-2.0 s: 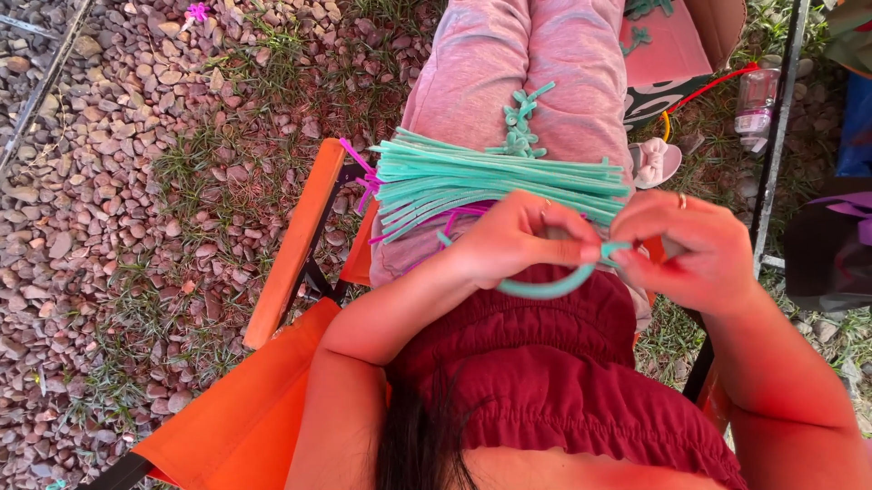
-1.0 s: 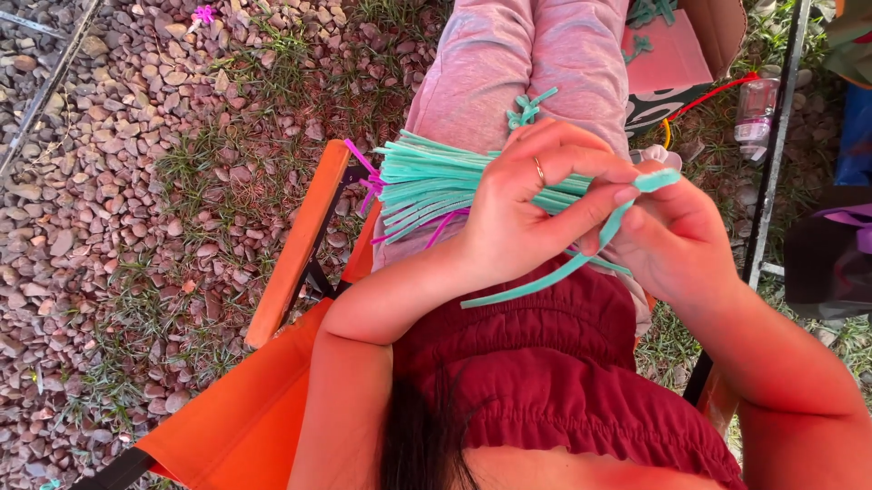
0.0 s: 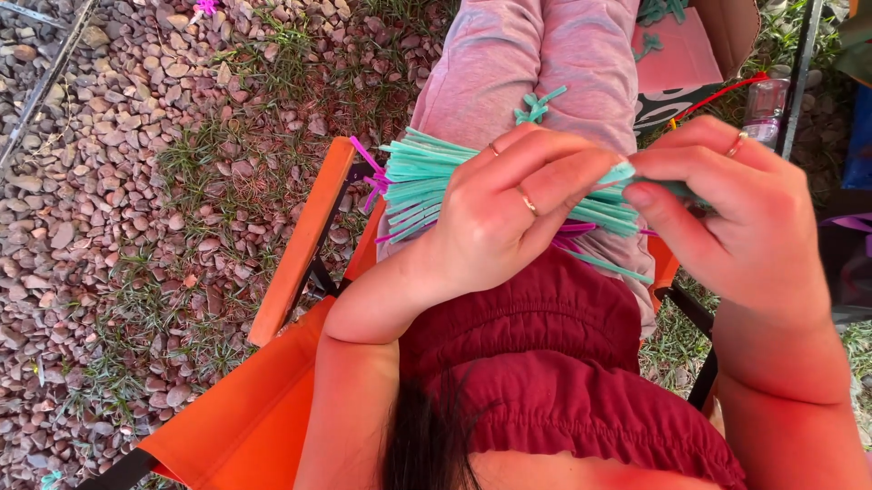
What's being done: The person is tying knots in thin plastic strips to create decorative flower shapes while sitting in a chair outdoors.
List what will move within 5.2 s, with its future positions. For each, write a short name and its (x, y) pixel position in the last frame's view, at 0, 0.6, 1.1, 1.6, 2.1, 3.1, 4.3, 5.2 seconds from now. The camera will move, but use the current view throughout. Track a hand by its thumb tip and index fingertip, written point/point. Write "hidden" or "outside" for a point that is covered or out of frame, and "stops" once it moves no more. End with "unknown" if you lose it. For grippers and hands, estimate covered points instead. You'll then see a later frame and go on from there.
mint green pipe cleaner: (621, 173) (604, 134) (621, 131) (598, 118) (601, 136) (584, 118) (604, 164) (625, 192)
left hand: (589, 178)/(608, 157) (585, 156)/(587, 127) (600, 155)/(599, 157) (578, 134)/(574, 129) (583, 154)/(581, 151) (580, 146)/(573, 129) (595, 171)/(598, 165) (603, 202)/(614, 191)
right hand: (632, 183)/(631, 174) (636, 132)/(650, 132) (638, 117)/(674, 114) (630, 106)/(642, 119) (635, 146)/(642, 132) (613, 139)/(601, 118) (663, 145)/(635, 147) (634, 184)/(655, 185)

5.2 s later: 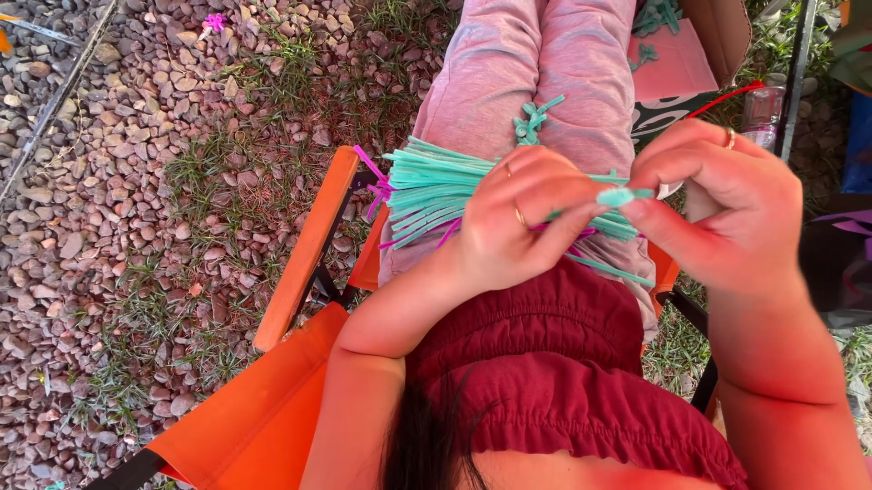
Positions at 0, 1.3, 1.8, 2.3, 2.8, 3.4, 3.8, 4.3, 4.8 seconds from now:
mint green pipe cleaner: (616, 197) (627, 154) (598, 183) (575, 160) (547, 131) (556, 141) (570, 144) (571, 152) (575, 156)
left hand: (595, 207)/(604, 196) (614, 179)/(608, 169) (573, 188)/(574, 153) (564, 176)/(558, 175) (545, 145)/(539, 140) (543, 147)/(541, 141) (555, 149)/(557, 153) (555, 149)/(551, 140) (565, 160)/(562, 149)
right hand: (626, 190)/(646, 190) (634, 206)/(629, 153) (623, 188)/(619, 184) (592, 162)/(600, 164) (576, 171)/(587, 144) (596, 159)/(585, 133) (618, 146)/(604, 140) (596, 156)/(610, 150) (591, 167)/(597, 157)

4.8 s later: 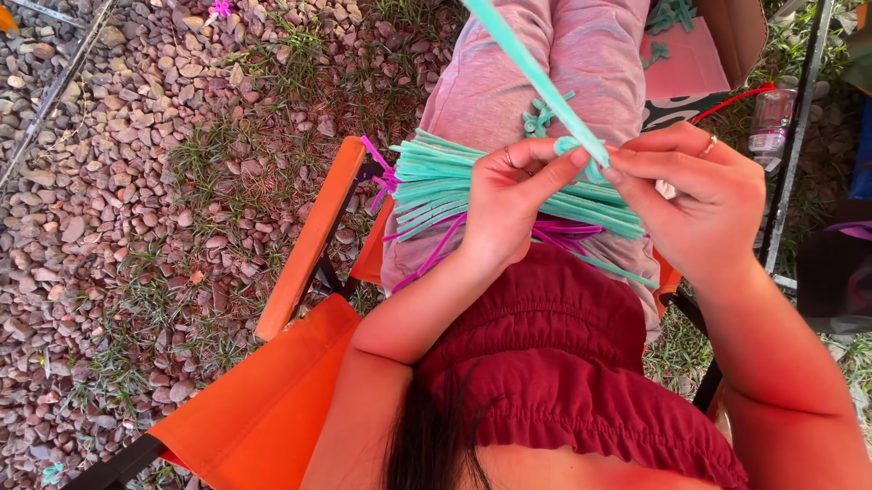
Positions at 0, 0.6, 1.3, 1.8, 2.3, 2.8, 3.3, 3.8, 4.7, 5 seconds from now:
mint green pipe cleaner: (589, 155) (611, 181) (589, 217) (588, 213) (617, 216) (605, 200) (589, 212) (589, 237) (601, 191) (599, 197)
left hand: (578, 160)/(575, 148) (598, 181)/(607, 168) (587, 213)/(592, 208) (581, 213)/(584, 207) (596, 217)/(600, 213) (588, 197)/(587, 188) (580, 208)/(582, 200) (587, 238)/(571, 236) (595, 214)/(579, 216) (591, 211)/(583, 197)
right hand: (604, 167)/(611, 157) (639, 173)/(635, 184) (609, 208)/(608, 207) (612, 190)/(611, 199) (613, 218)/(617, 218) (630, 207)/(653, 174) (624, 192)/(615, 203) (608, 219)/(607, 225) (607, 214)/(597, 180) (618, 198)/(622, 195)

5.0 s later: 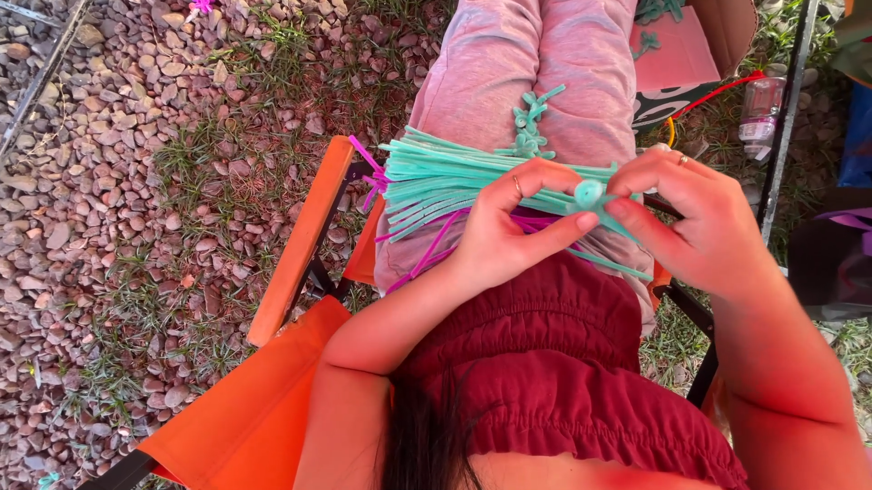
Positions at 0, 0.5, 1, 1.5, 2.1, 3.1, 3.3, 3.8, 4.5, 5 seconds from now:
mint green pipe cleaner: (593, 197) (598, 215) (575, 185) (584, 202) (594, 210) (582, 208) (575, 202) (578, 222) (583, 218) (580, 157)
left hand: (585, 212)/(577, 198) (597, 234)/(585, 230) (569, 194)/(564, 190) (569, 204)/(568, 188) (588, 221)/(585, 207) (579, 223)/(566, 233) (574, 218)/(567, 218) (561, 229)/(574, 199) (583, 234)/(571, 236) (578, 170)/(569, 171)
right hand: (613, 197)/(616, 195) (616, 223)/(630, 214) (602, 225)/(611, 221) (624, 207)/(602, 204) (616, 211)/(621, 209) (610, 177)/(596, 194) (605, 183)/(597, 197) (607, 189)/(601, 206) (596, 196)/(600, 200) (608, 160)/(595, 145)

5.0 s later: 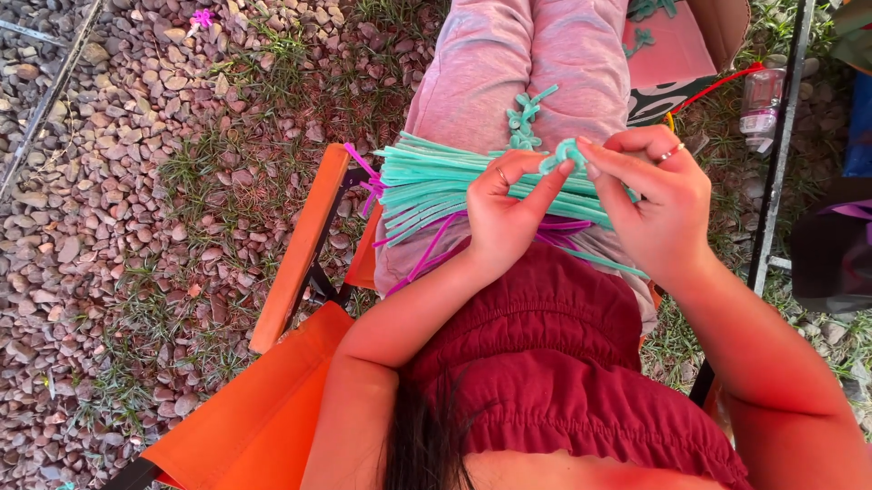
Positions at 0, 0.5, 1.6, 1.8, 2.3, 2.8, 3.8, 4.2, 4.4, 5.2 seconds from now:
mint green pipe cleaner: (567, 157) (559, 150) (565, 189) (562, 184) (567, 203) (572, 192) (569, 209) (567, 193) (574, 203) (569, 288)
left hand: (567, 170)/(558, 172) (561, 160)/(560, 156) (572, 208)/(550, 216) (569, 202)/(568, 200) (569, 206)/(566, 202) (578, 210)/(570, 211) (572, 219)/(562, 232) (566, 209)/(551, 211) (558, 196)/(558, 199) (572, 299)/(579, 303)
right hand: (595, 159)/(580, 145) (575, 165)/(577, 152) (585, 181)/(578, 176) (579, 190)/(578, 188) (581, 193)/(585, 197) (583, 185)/(582, 191) (580, 202)/(580, 193) (600, 179)/(594, 195) (585, 192)/(589, 200) (591, 279)/(600, 278)

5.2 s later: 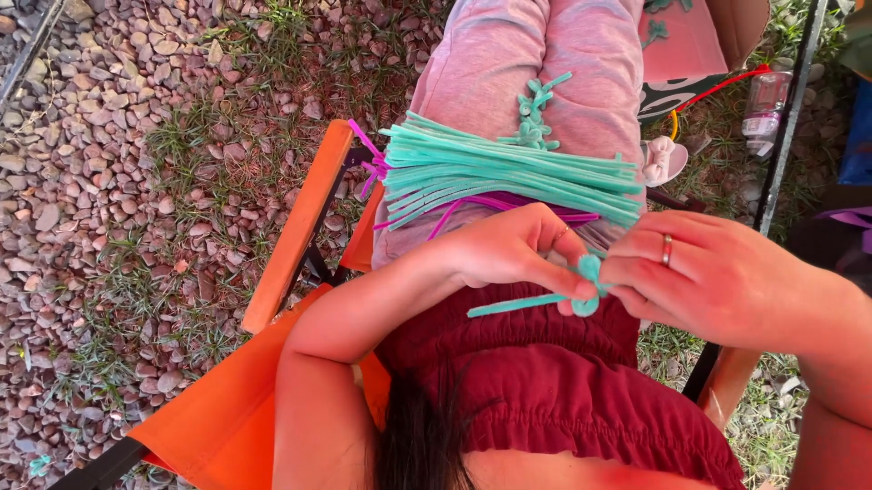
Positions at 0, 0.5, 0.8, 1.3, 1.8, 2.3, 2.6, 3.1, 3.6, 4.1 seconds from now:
mint green pipe cleaner: (586, 283) (587, 213) (588, 217) (592, 280) (570, 156) (571, 174) (582, 188) (584, 197) (587, 199) (588, 236)
left hand: (590, 295)/(595, 298) (578, 205)/(569, 216) (572, 211)/(572, 216) (601, 297)/(596, 291) (574, 166)/(573, 161) (578, 174)/(576, 146) (572, 188)/(574, 170) (582, 200)/(591, 186) (581, 200)/(590, 187) (583, 226)/(587, 220)
right hand: (610, 275)/(619, 274) (598, 215)/(605, 211) (611, 215)/(612, 217) (623, 272)/(617, 278) (575, 192)/(576, 194) (578, 217)/(575, 217) (623, 190)/(621, 184) (618, 192)/(609, 192) (614, 199)/(615, 183) (629, 222)/(604, 228)

